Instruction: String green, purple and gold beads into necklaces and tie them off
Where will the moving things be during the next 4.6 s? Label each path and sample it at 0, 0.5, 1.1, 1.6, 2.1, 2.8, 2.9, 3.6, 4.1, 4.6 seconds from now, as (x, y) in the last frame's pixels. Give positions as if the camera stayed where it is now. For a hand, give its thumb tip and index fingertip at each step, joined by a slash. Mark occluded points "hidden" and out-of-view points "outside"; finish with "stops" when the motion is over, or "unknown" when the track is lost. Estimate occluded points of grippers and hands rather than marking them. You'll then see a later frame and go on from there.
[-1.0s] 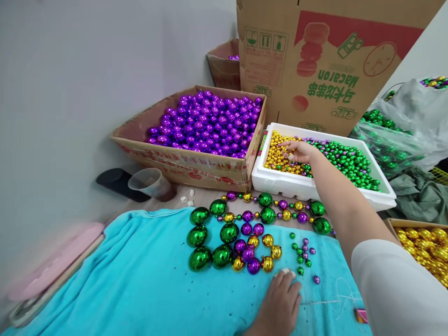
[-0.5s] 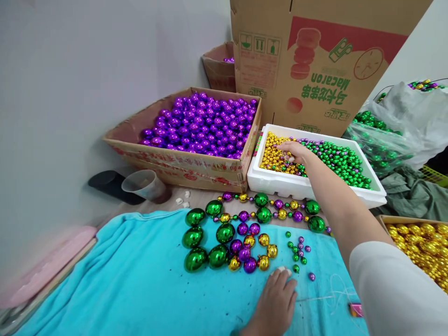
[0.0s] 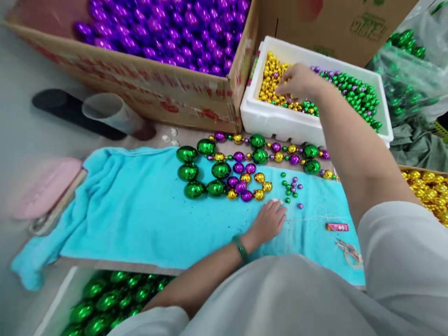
long beading needle with thread: (301, 219) (301, 219) (301, 219) (308, 219) (329, 206) (314, 223) (313, 223) (309, 213) (301, 218) (299, 218)
handful of small gold beads: (283, 88) (278, 184) (288, 192) stops
small green bead: (288, 201) (288, 201) (288, 201) (288, 201) (291, 199) (298, 195) (295, 194) (320, 229) (313, 230) (314, 234)
medium purple bead: (241, 188) (241, 188) (241, 188) (241, 188) (241, 188) (241, 188) (241, 188) (250, 189) (258, 190) (276, 201)
left hand: (284, 216)/(286, 211) (285, 220)/(285, 214) (280, 219)/(280, 218) (289, 215)/(291, 205) (295, 201)/(293, 196) (294, 194)/(302, 192) (292, 193)/(300, 191) (275, 194)/(274, 187) (262, 199)/(258, 183) (280, 214)/(277, 195)
right hand: (273, 94)/(279, 95) (275, 185)/(272, 178) (326, 216)/(320, 212) (321, 236)/(317, 232) (337, 234)/(333, 231) (329, 242)/(324, 240) (328, 242)/(323, 240) (324, 235)/(319, 233) (318, 237)/(313, 235) (319, 241)/(314, 239)

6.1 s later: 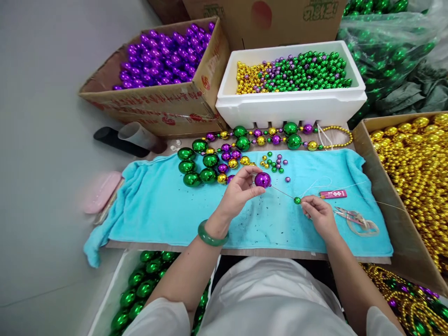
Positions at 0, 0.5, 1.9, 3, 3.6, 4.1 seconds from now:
medium purple bead: (262, 180) (262, 181) (289, 194) (287, 193) (291, 192) (285, 194)
small gold bead: hidden hidden (259, 172) (279, 186) (285, 184) (278, 188)
left hand: (266, 190)/(260, 173) (265, 191)/(259, 174) (257, 173)/(259, 168) (274, 186)/(273, 168) (216, 176)/(207, 168) (216, 176)/(205, 165)

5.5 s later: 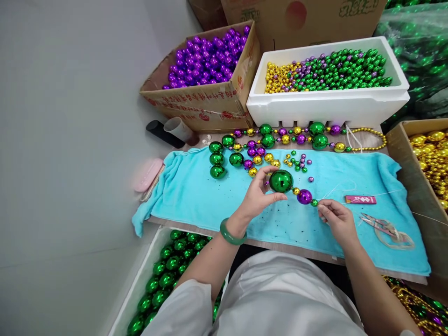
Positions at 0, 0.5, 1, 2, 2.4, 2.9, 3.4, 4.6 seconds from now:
long beading needle with thread: (301, 195) (305, 197) (306, 198) (292, 182) (304, 180) (319, 172) (308, 184) (307, 188)
small green bead: (314, 203) (318, 203) (318, 204) (315, 213) (314, 217) stops
medium purple bead: (304, 197) (309, 198) (310, 200) (306, 208) stops
small gold bead: (295, 191) (303, 195) hidden hidden hidden hidden (307, 202) (307, 202)
large green bead: (281, 181) (288, 188) (289, 190) (302, 197) (307, 201) (318, 204) stops
small purple bead: (311, 179) (311, 179) (311, 179) (311, 179) (311, 179) (298, 167) (282, 153) (317, 199)
left hand: (289, 199)/(278, 171) (298, 209)/(286, 176) (302, 211)/(289, 176) (279, 164)/(282, 166) (286, 152)/(293, 152) (316, 175)/(317, 174) (279, 152)/(285, 150) (257, 174)/(254, 167)
right hand: (318, 206)/(317, 208) (319, 206)/(318, 206) (317, 206)/(316, 206) (312, 199)/(306, 190) (319, 193)/(315, 194) (326, 201)/(322, 198) (323, 204)/(320, 204) (321, 205)/(318, 205)

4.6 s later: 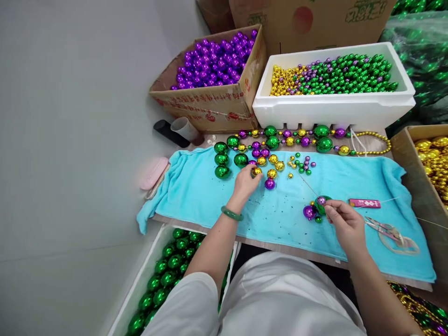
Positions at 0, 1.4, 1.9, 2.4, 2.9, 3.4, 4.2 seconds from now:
long beading needle with thread: (311, 189) (300, 192) (302, 192) (302, 189) (301, 193) (302, 193) (306, 193)
medium gold bead: (256, 172) (265, 165) (266, 171) (268, 168) (274, 174) (281, 178) (288, 178)
left hand: (262, 174)/(259, 168) (258, 159)/(272, 167) (262, 160)/(271, 160) (269, 167)/(271, 161) (276, 179)/(279, 167) (282, 184)/(286, 168) (290, 187)/(295, 168)

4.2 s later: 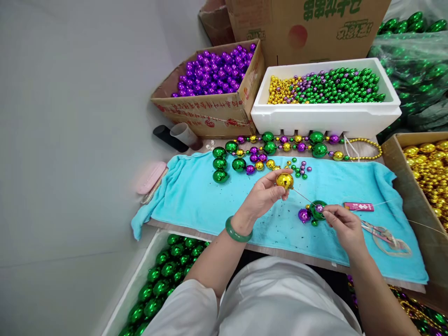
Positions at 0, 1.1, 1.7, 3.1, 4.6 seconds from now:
long beading needle with thread: (302, 196) (319, 184) (304, 191) (307, 189) (296, 196)
small purple bead: (319, 208) (332, 202) (322, 207) (320, 204) (312, 209)
medium gold bead: (285, 181) (323, 191) (310, 196) (311, 193) (301, 200)
small green bead: (298, 175) hidden (278, 168) (303, 184) (292, 194)
medium purple bead: (269, 189) (269, 189) hidden (270, 188) (275, 181)
left hand: (287, 190)/(291, 172) (308, 180)/(310, 178) (276, 169)/(280, 164) (276, 182)/(273, 176) (276, 181)/(278, 173)
right hand: (324, 213)/(322, 213) (336, 208)/(334, 209) (328, 212)/(325, 214) (323, 209)/(322, 210) (319, 214)/(317, 217)

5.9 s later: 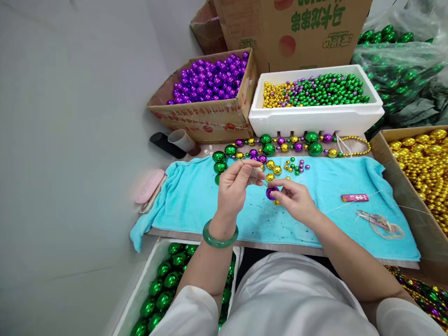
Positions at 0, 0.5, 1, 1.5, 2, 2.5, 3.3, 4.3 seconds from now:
long beading needle with thread: (267, 185) (254, 184) (311, 182) (352, 180) (356, 179) (340, 176) (303, 193) (298, 192)
medium purple bead: (311, 203) (311, 203) (311, 203) (311, 203) (311, 203) (306, 173) stops
large green bead: (321, 200) (321, 200) (321, 200) (321, 200) (311, 209) (297, 186) (299, 191) (299, 191)
medium gold bead: (277, 202) (272, 206) (294, 212) (328, 221) stops
medium purple bead: (272, 193) (269, 199) (289, 202) (311, 205) stops
small gold bead: (288, 178) (288, 178) (288, 178) (288, 178) (288, 178) hidden hidden (273, 167)
left hand: (249, 164)/(259, 166) (222, 167)/(234, 166) (275, 199)/(277, 195) (296, 213)/(298, 198) (302, 217)/(313, 215) (298, 186)/(303, 182) (296, 181)/(301, 174) (272, 167)/(276, 162)
right hand: (273, 192)/(268, 188) (266, 194)/(261, 193) (276, 193)/(273, 193) (347, 202)/(346, 201) (347, 191)/(346, 189) (344, 193)/(343, 193) (309, 205)/(304, 204) (313, 205)/(310, 204)

